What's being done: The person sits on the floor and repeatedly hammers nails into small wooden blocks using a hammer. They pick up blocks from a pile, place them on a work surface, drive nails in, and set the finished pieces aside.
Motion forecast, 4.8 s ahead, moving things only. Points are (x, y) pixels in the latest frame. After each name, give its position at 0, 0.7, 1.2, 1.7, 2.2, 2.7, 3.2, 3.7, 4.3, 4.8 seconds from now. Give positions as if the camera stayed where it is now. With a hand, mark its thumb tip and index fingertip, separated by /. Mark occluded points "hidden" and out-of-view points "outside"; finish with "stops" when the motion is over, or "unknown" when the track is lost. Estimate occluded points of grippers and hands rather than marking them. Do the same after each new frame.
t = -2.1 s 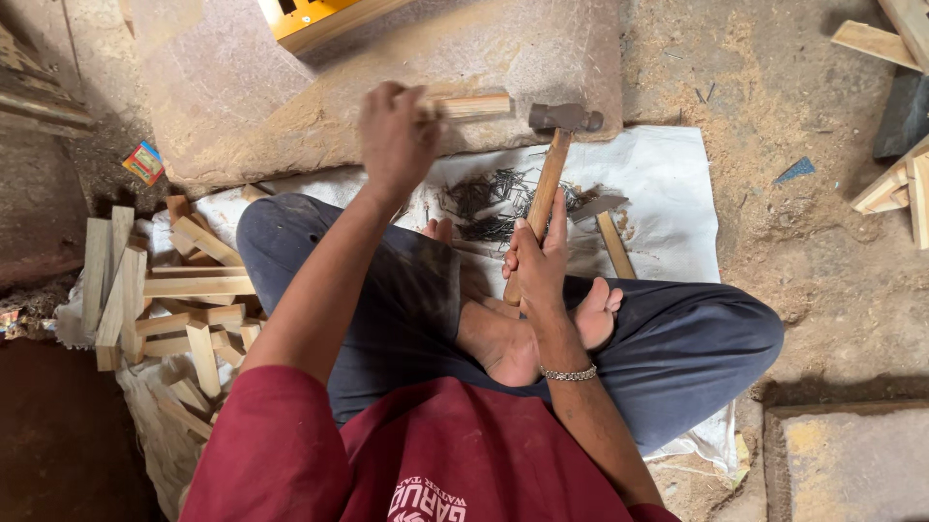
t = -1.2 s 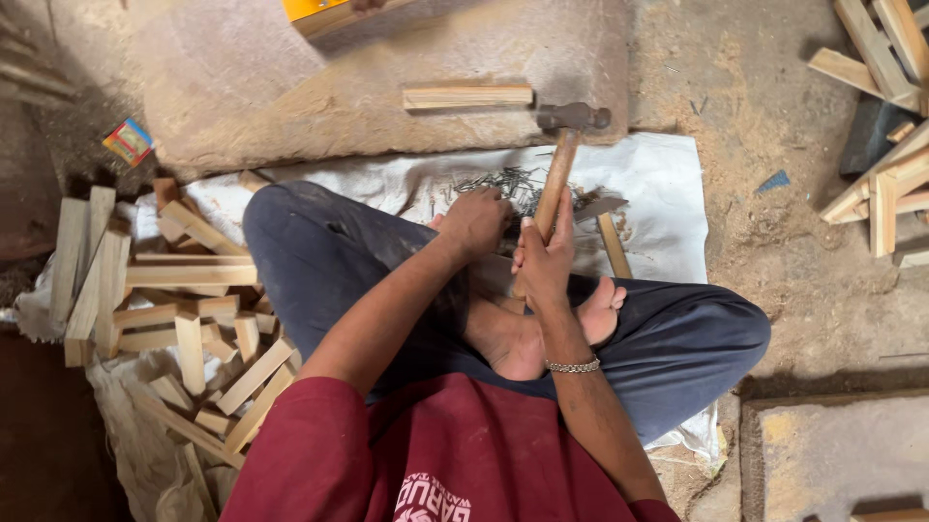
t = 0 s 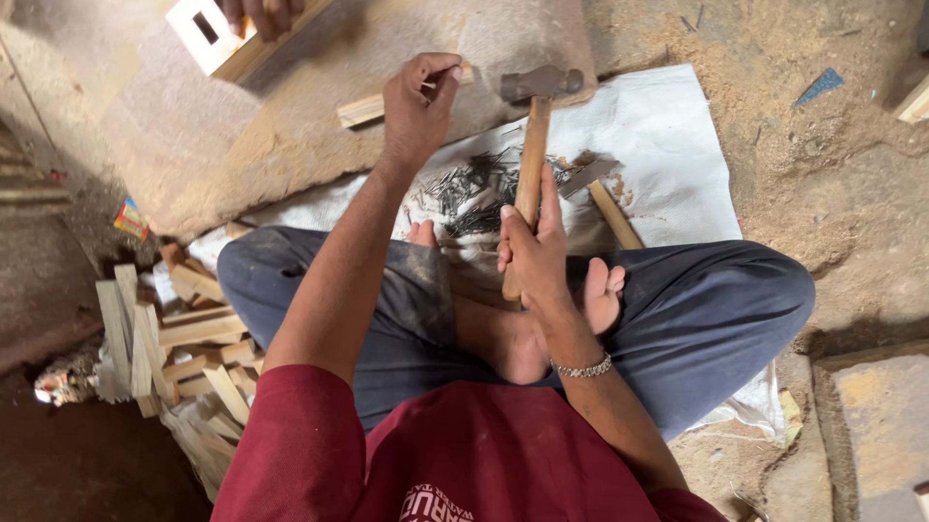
ball-peen hammer with wooden handle: (531, 164) (533, 163) (520, 95) (533, 77) (503, 138) (508, 174) (497, 186) (505, 173) (535, 164) (534, 162)
pale wooden block: (395, 100) (392, 102) (386, 99) (387, 99) (390, 94) (434, 86) outside hidden hidden hidden
yellowish wooden block: hidden hidden hidden hidden hidden hidden hidden hidden (145, 348) (107, 271)
left hand: (457, 72)/(457, 66) (459, 70)/(463, 67) (472, 78)/(447, 29) (470, 71)/(437, 14) (456, 82)/(433, 16) (372, 111)/(378, 65) outside (516, 121)/(526, 86) (194, 317)/(192, 307) (157, 286)/(161, 276)
right hand: (506, 212)/(545, 165) (505, 217)/(545, 170) (509, 196)/(537, 139) (514, 187)/(545, 140) (497, 201)/(512, 169) (486, 222)/(520, 180) (475, 218)/(507, 178) (480, 218)/(513, 173) (513, 201)/(555, 155) (515, 208)/(555, 159)

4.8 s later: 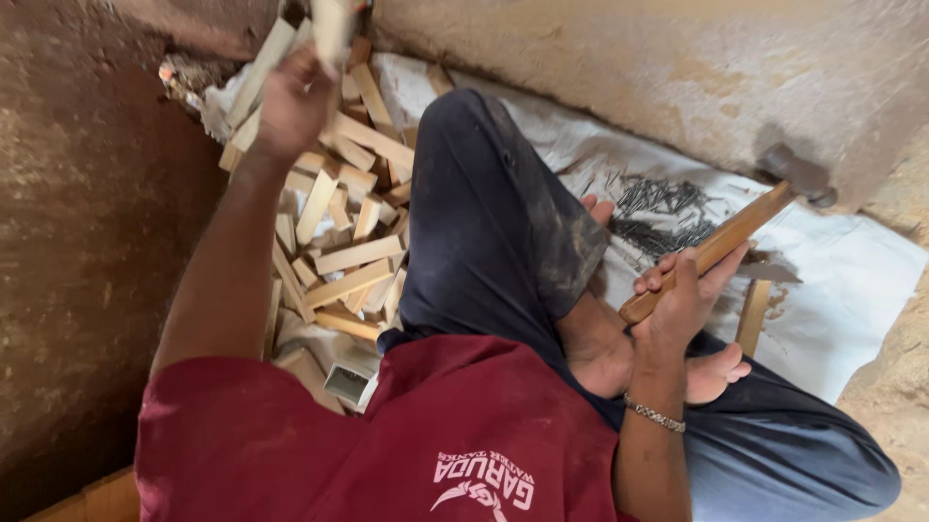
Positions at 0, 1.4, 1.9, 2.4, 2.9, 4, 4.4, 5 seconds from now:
ball-peen hammer with wooden handle: (733, 232) (734, 232) (740, 233) (784, 183) (747, 233) (806, 197) (802, 172) (786, 173)
yellowish wooden block: (331, 26) (742, 89) (742, 89) (742, 89) (742, 89) (698, 85) stops
small dark nail: hidden hidden hidden hidden (732, 128) (756, 108) (756, 106) hidden
left hand: (340, 71)/(351, 66) (643, 245)/(649, 229) (655, 233)/(665, 228) (667, 210)/(666, 200) (726, 134)/(727, 131) (746, 113)/(779, 60) (750, 116)/(788, 46) (745, 103)/(791, 35)
right hand: (687, 255)/(746, 242) (688, 250)/(739, 238) (683, 251)/(746, 242) (709, 222)/(790, 196) (694, 254)/(749, 238) (719, 252)/(790, 230) (726, 238)/(798, 197) (714, 234)/(777, 204)

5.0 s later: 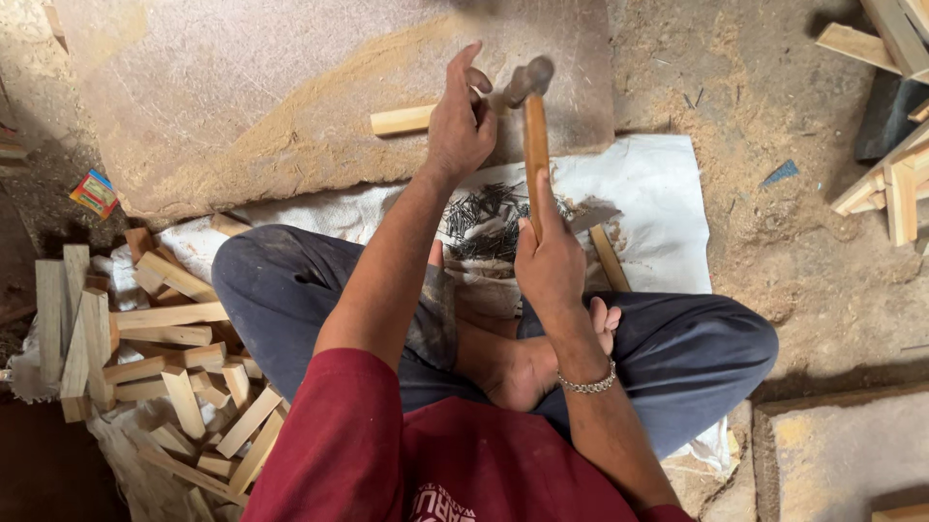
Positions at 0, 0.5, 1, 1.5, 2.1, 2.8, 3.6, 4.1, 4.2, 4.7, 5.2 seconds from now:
ball-peen hammer with wooden handle: (537, 149) (544, 206) (542, 209) (543, 208) (543, 210) (548, 191) (546, 204) (548, 197) (559, 180) (556, 138) (550, 154)
yellowish wooden block: (431, 116) (446, 108) (430, 116) (454, 112) (450, 114) (450, 114) (430, 123) (434, 121) stops
left hand: (486, 102)/(474, 43) (494, 100)/(515, 36) (380, 100)/(355, 92) (466, 117)/(462, 92) (494, 242)/(498, 232) (491, 225)/(500, 213) (496, 99)/(499, 91) (500, 105)/(508, 93) (500, 107)/(505, 81) (507, 110)/(491, 53) (489, 109)/(482, 54)
right hand: (521, 224)/(547, 175) (513, 249)/(555, 206) (512, 250)/(552, 208) (513, 250)/(553, 211) (514, 250)/(555, 207) (520, 235)/(561, 191) (517, 246)/(554, 208) (517, 250)/(558, 206) (529, 240)/(572, 198) (539, 224)/(571, 168) (532, 227)/(561, 176)

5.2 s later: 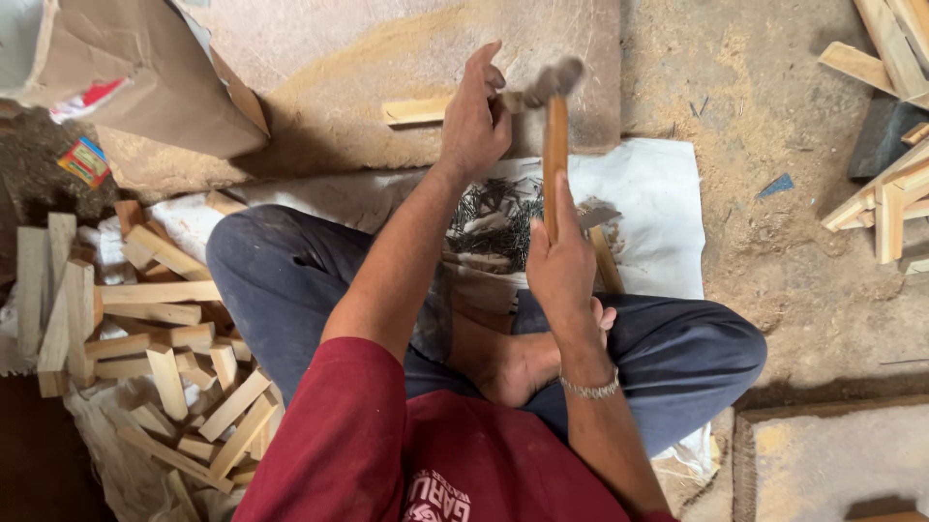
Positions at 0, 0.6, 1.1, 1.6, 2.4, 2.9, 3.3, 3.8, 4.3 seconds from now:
ball-peen hammer with wooden handle: (556, 149) (534, 210) (542, 212) (541, 197) (547, 200) (552, 194) (551, 199) stops
yellowish wooden block: (446, 109) (452, 97) (596, 83) (773, 66) stops
pale grained wooden block: hidden hidden hidden hidden hidden hidden hidden (37, 263) (153, 119)
long brown paper-wrapped package: (138, 75) (138, 75) (138, 75) (151, 18) outside outside outside outside outside
left hand: (496, 102)/(493, 44) (433, 108)/(456, 53) (741, 141)/(794, 46) (188, 20)/outside outside unknown
right hand: (533, 222)/(565, 172) (506, 242)/(543, 210) (512, 236)/(547, 195) (516, 227)/(559, 188) (524, 221)/(566, 185) (529, 222)/(573, 187) (528, 226)/(573, 189) (526, 226)/(569, 190) (520, 230)/(563, 191)

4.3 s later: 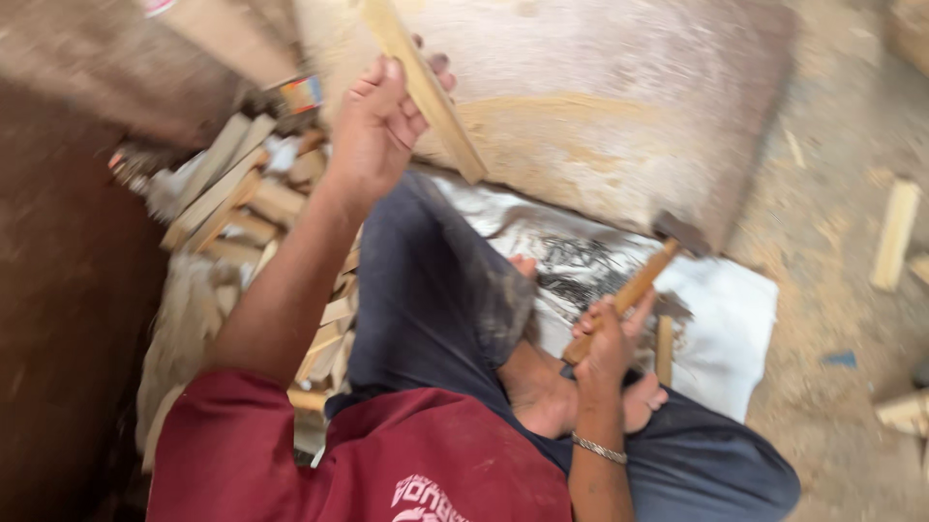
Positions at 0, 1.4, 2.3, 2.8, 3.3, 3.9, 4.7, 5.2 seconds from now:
ball-peen hammer with wooden handle: (636, 287) (626, 291) (623, 290) (626, 291) (626, 297) (672, 234) (644, 225) (623, 286)
pale grained wooden block: (421, 84) (572, 160) (572, 160) (557, 163) (555, 164) (558, 163) (563, 161) (571, 157)
small dark nail: hidden hidden (570, 225) (617, 175) (613, 182) (617, 185) hidden hidden
left hand: (394, 64)/(418, 48) (574, 288)/(578, 285) (566, 228)/(571, 223) (606, 173)/(620, 167) (607, 176)/(617, 175) (614, 186)/(623, 147) (597, 179)/(620, 141) (614, 180)/(644, 149)
right hand: (605, 299)/(652, 286) (604, 299)/(612, 286) (594, 305)/(601, 295) (594, 310)/(602, 297) (609, 317)/(617, 300) (621, 285)/(673, 260) (608, 269)/(650, 242) (595, 302)/(638, 286)

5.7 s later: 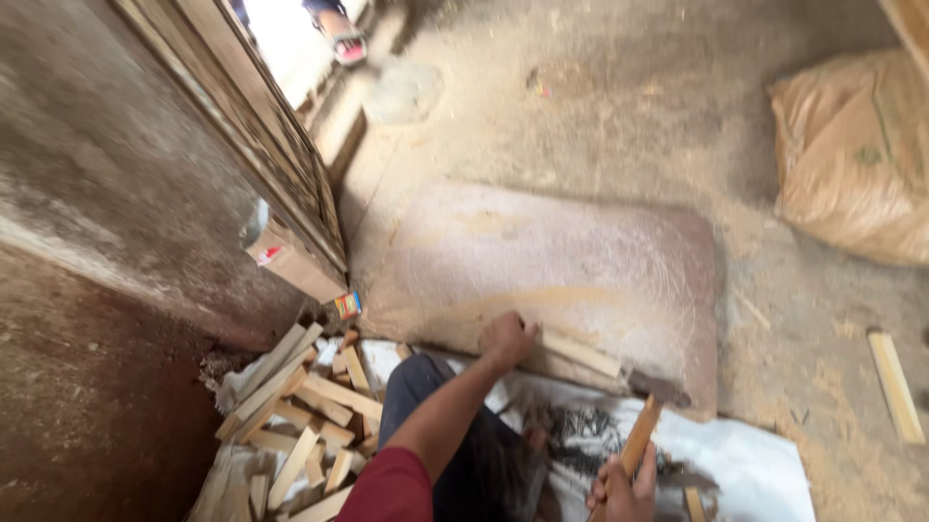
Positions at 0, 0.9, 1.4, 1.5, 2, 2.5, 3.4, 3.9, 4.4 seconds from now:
ball-peen hammer with wooden handle: (636, 438) (642, 459) (642, 464) (643, 463) (642, 460) (636, 458) (637, 459) (657, 404) (689, 401)
small dark nail: hidden hidden hidden hidden (592, 444) (617, 374) (627, 370) (628, 367) (625, 360)
left hand: (540, 323)/(522, 326) (584, 478)/(592, 461) (592, 471)/(596, 468) (593, 466)/(599, 463) (587, 444)/(596, 439) (609, 376)/(616, 372) (621, 366)/(628, 363) (628, 372)/(631, 332) (613, 365)/(621, 322)
right hand: (613, 456)/(649, 439) (618, 475)/(658, 458) (620, 478)/(660, 465) (620, 478)/(661, 465) (616, 476)/(657, 461) (609, 473)/(648, 460) (609, 481)/(651, 467) (631, 449)/(668, 417) (648, 443)/(685, 421)

